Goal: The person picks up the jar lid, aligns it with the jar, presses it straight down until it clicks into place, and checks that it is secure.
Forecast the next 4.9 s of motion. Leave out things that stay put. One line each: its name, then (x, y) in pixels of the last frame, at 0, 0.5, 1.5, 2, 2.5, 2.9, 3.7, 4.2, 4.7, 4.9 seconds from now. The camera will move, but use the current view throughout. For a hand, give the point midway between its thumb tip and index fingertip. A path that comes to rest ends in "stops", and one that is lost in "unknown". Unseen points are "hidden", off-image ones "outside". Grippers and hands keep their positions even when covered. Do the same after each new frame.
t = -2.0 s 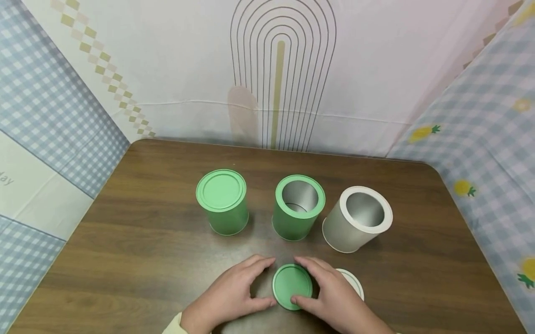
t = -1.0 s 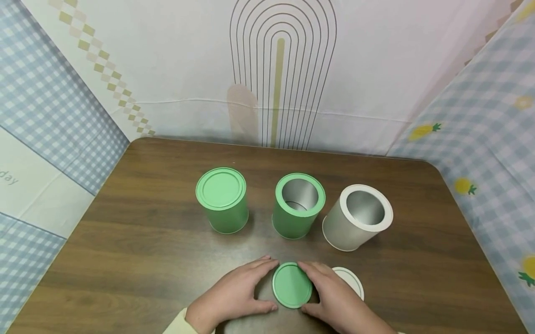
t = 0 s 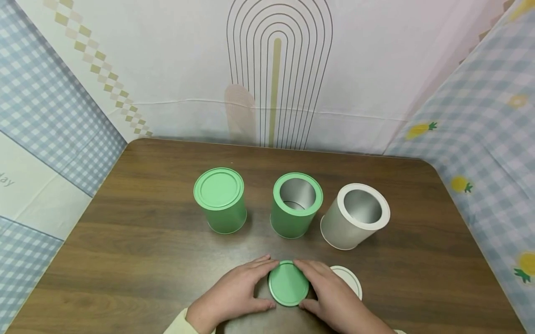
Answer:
green round lid: (288, 283) (287, 280) (287, 274) (289, 266) (289, 264) (289, 263) (290, 262) (291, 261) (291, 258) (292, 255)
left hand: (279, 281) (278, 277) (277, 271) (279, 266) (279, 264) unknown

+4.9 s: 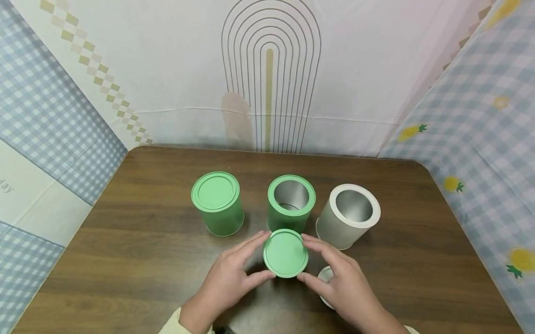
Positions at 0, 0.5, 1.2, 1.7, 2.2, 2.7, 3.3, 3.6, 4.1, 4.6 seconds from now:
green round lid: (286, 253) (284, 251) (285, 246) (285, 240) (286, 235) (287, 232) (287, 227) (288, 224) (289, 220) (290, 217)
left hand: (275, 255) (273, 253) (273, 249) (273, 242) (274, 237) (275, 233) (276, 229) (276, 225) (278, 221) (278, 219)
right hand: (302, 261) (301, 259) (301, 255) (301, 249) (302, 245) (303, 242) (303, 238) (304, 235) (304, 230) (305, 226)

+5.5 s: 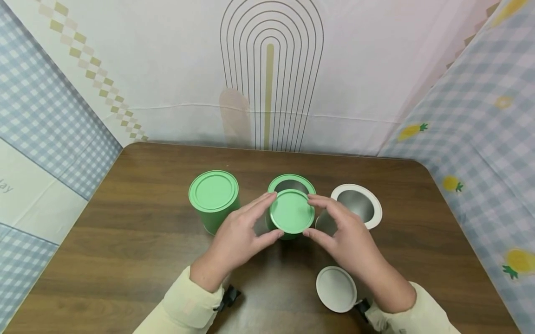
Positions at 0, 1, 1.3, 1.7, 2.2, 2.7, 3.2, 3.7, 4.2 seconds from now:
green round lid: (292, 212) (291, 200) (292, 198) stops
left hand: (281, 213) (282, 202) (281, 200) (282, 197) stops
right hand: (308, 217) (309, 204) (308, 203) (309, 201) (309, 199) stops

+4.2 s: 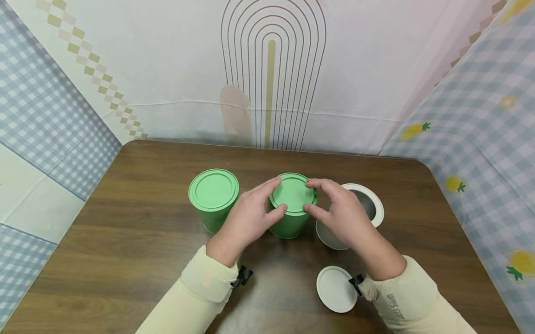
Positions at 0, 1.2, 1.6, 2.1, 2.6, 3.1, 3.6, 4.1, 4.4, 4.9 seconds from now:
left hand: (285, 192) (285, 192) (286, 201) (293, 218) (306, 236) (323, 255) (329, 265) (330, 269) (330, 271) (329, 274)
right hand: (307, 195) (309, 196) (314, 202) (320, 214) (324, 229) (335, 243) (343, 259) (348, 269) (346, 274) (345, 279)

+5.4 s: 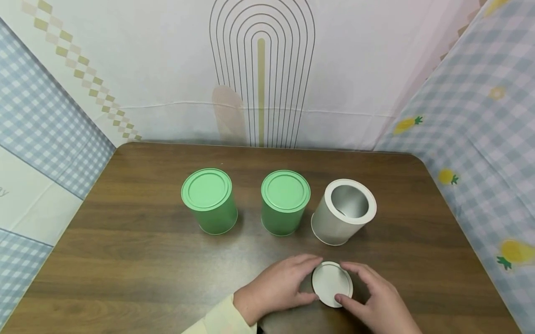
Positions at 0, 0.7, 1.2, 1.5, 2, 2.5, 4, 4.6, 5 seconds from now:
white round lid: (332, 284) (332, 284) (332, 284) (331, 284) (330, 284) (330, 284) (333, 272) (332, 267) (332, 263)
left hand: (321, 275) (322, 276) (322, 279) (322, 279) (322, 280) (321, 278) (323, 266) (322, 261) (322, 259)
right hand: (339, 281) (339, 288) (341, 288) (340, 286) (339, 282) (340, 283) (348, 276) (348, 272) (349, 270)

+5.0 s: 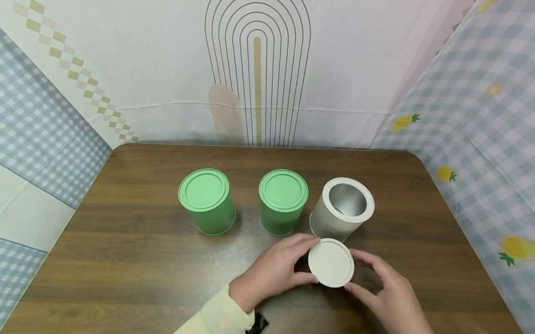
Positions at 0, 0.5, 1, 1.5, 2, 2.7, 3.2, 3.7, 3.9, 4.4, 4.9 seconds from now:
white round lid: (331, 263) (330, 259) (329, 254) (332, 249) (338, 242) (346, 229) (346, 220) (346, 212) (347, 210) (348, 206) (350, 200)
left hand: (321, 259) (320, 255) (319, 251) (321, 246) (327, 241) (334, 228) (335, 219) (335, 212) (336, 210) (337, 204) (338, 199)
right hand: (348, 269) (345, 266) (345, 261) (349, 257) (356, 253) (364, 241) (364, 231) (364, 222) (365, 219) (366, 214) (366, 208)

